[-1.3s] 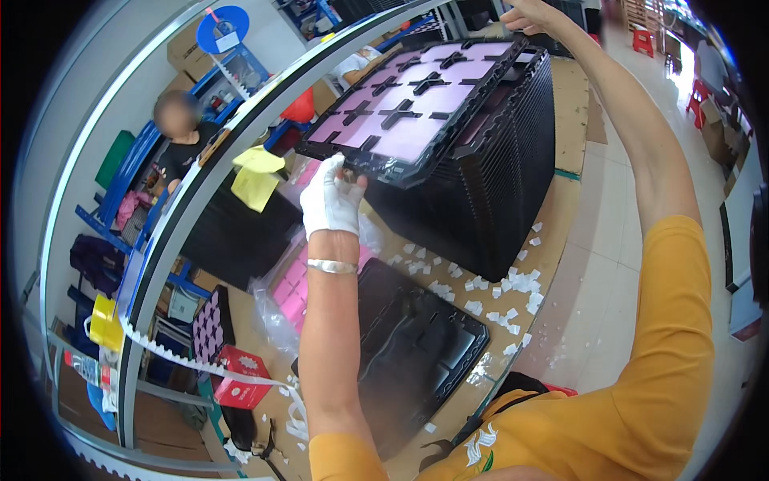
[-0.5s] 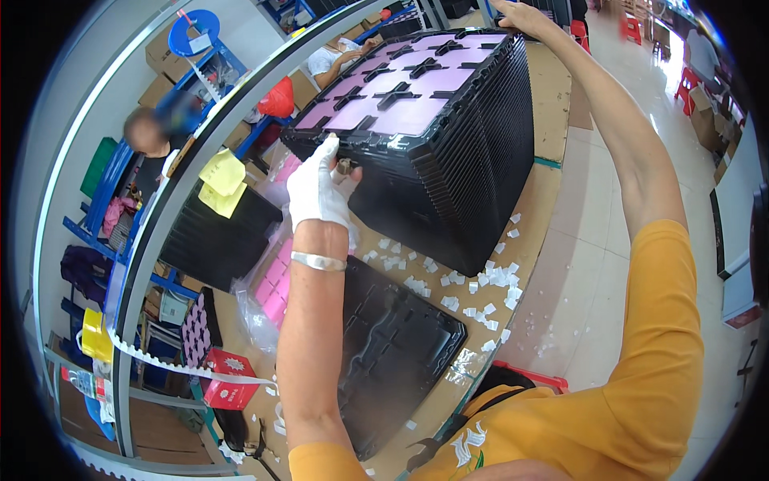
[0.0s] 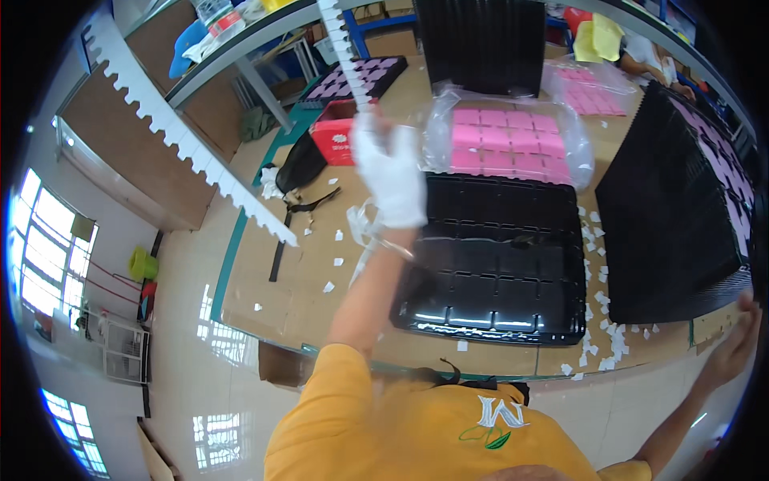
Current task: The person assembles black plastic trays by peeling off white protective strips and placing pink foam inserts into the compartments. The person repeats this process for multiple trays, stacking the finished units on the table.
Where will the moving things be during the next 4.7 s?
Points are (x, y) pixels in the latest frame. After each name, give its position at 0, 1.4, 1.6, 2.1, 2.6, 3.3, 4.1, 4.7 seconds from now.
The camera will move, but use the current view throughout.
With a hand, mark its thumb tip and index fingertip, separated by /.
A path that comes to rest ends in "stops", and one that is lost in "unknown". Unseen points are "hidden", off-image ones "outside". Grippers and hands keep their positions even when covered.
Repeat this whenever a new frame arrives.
white strip of adhesive tabs: (358, 90) (317, 128) (319, 135) (324, 131) (314, 139) (322, 135) (325, 138) (339, 126)
left hand: (402, 127)/(377, 111) (335, 144)/(340, 130) (333, 145)/(340, 133) (340, 135)/(351, 133) (339, 153)/(344, 140) (341, 159)/(346, 139) (340, 140)/(348, 135) (352, 139)/(361, 134)
right hand: (739, 322)/(747, 297) (440, 190)/(444, 189) (439, 196)/(444, 191) (440, 186)/(445, 182) (374, 159)/(346, 138) (378, 149)/(354, 129) (457, 212)/(438, 202) (350, 123)/(361, 126)

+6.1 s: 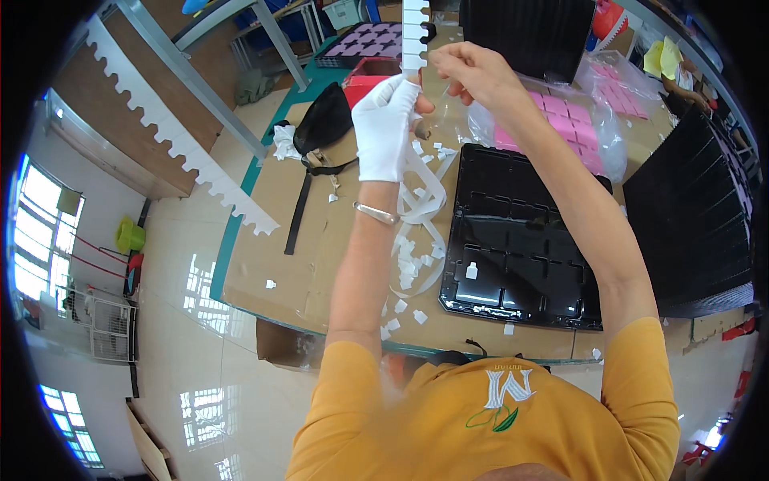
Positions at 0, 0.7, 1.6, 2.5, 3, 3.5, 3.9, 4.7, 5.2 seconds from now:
white strip of adhesive tabs: (413, 66) (378, 45) (407, 50) stops
small white adhesive tab: hidden hidden hidden (462, 66) (605, 301) (603, 286) stops
left hand: (415, 79)/(422, 82) (382, 68)/(383, 60) (412, 70)/(416, 73) (389, 82)/(370, 67) (365, 174)/(353, 162) (393, 206)/(387, 190) (438, 261)/(436, 246) (436, 258)/(428, 250) (458, 274)/(456, 250)
right hand: (432, 63)/(436, 68) (602, 181)/(605, 182) (581, 159)/(585, 157) (468, 66)/(482, 81) (607, 295)/(611, 294) (608, 312)/(606, 289) (608, 305)/(607, 287) (621, 264)/(618, 253) (624, 272)/(625, 259)

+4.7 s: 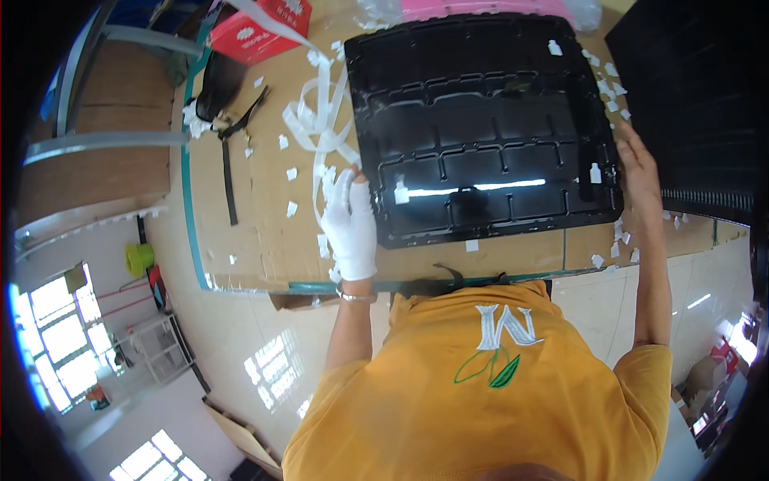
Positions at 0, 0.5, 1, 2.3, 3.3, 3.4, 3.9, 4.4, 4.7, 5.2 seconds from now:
left hand: (360, 178)/(355, 169) (395, 189)/(381, 161) (391, 193)/(386, 179) (388, 189)/(391, 179) (301, 201)/(297, 186) (304, 200)/(301, 185) (302, 198)/(301, 185) (308, 196)/(307, 183) (313, 194)/(313, 181) (316, 196)/(316, 183)
right hand: (621, 139)/(616, 124) (626, 151)/(626, 132) (631, 153)/(631, 136) (628, 157)/(627, 140) (612, 167)/(604, 164) (610, 169)/(603, 169) (604, 176)/(603, 170) (607, 171)/(604, 165) (606, 179)/(607, 175) (605, 171)/(607, 172)

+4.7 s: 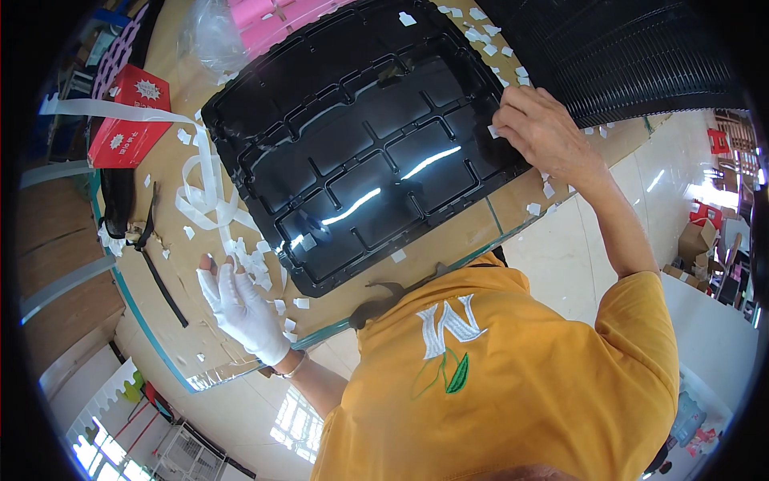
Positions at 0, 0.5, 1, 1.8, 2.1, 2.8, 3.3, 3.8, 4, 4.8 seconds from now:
small white adhesive tab: (494, 131) (495, 130) (515, 112) hidden hidden hidden hidden hidden hidden hidden
left hand: (234, 273)/(228, 260) (237, 273)/(232, 260) (239, 264)/(233, 249) (247, 269)/(236, 253) (244, 267)/(237, 252) (247, 266)/(238, 251) (251, 264)/(241, 250) stops
right hand: (508, 127)/(508, 123) (504, 119)/(507, 119) (534, 111)/(533, 100) (417, 13)/(407, 17) (416, 12)/(410, 16) (421, 12)/(408, 13) (408, 14)/(408, 13) (422, 19)/(422, 17) (412, 12)/(412, 8) (427, 14)/(423, 15)

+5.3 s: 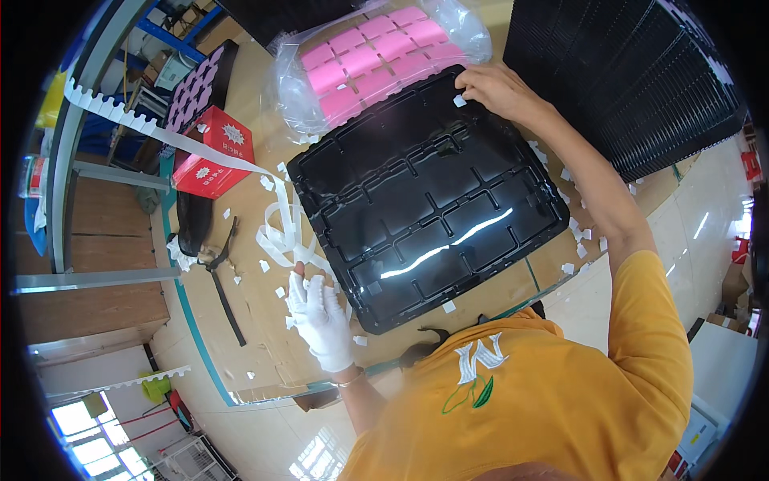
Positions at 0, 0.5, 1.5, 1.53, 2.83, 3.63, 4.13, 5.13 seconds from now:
pink slotted foam sheet: (379, 58) (379, 58) (379, 58) (379, 58) (390, 41) (402, 141) (413, 180) (425, 188)
left hand: (325, 289)/(320, 276) (326, 292)/(319, 279) (337, 113)/(322, 103) (339, 115)/(323, 103) (400, 68)/(341, 41) (330, 235)/(335, 225) (362, 286)/(367, 277) (370, 303)/(379, 295)
right hand: (466, 90)/(466, 85) (462, 93)/(455, 92) (453, 56)/(455, 37) (452, 62)/(455, 39) outside (502, 119)/(494, 105) (524, 163)/(515, 132) (534, 184)/(531, 146)

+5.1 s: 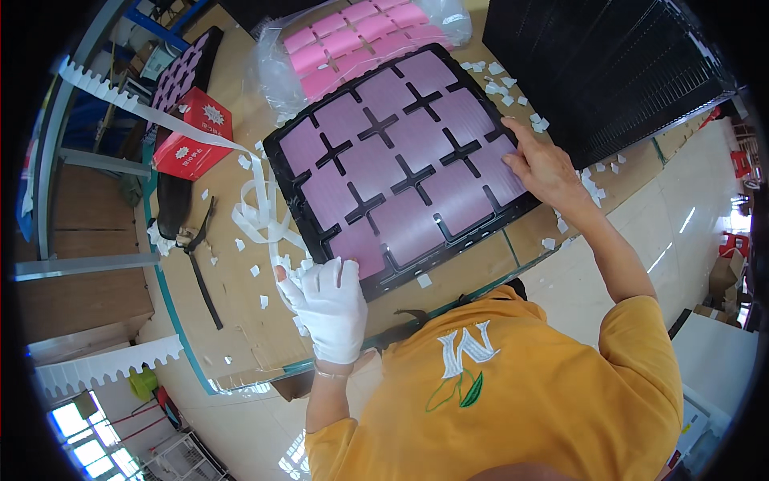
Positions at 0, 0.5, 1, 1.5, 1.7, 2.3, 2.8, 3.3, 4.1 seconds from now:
black plastic tray: (400, 166) (400, 166) (400, 166) (400, 166) (400, 166) (400, 166) (400, 166) (399, 171) (622, 8)
pink slotted foam sheet: (400, 162) (396, 168) (401, 167) (401, 167) (401, 167) (401, 167) (401, 167) (399, 168) outside
left hand: (344, 279)/(352, 269) (341, 298)/(344, 283) (395, 284)/(367, 245) (385, 292)/(364, 256) (379, 305)/(354, 275) (319, 191)/(292, 166) (321, 161)/(306, 144) (307, 234)/(306, 232) outside
right hand: (512, 159)/(508, 122) (523, 169)/(516, 130) (552, 175)/(536, 158) (529, 194)/(515, 177) (536, 190)/(526, 176) (465, 118)/(455, 86) (424, 102)/(420, 83) (517, 125)/(512, 124) unknown

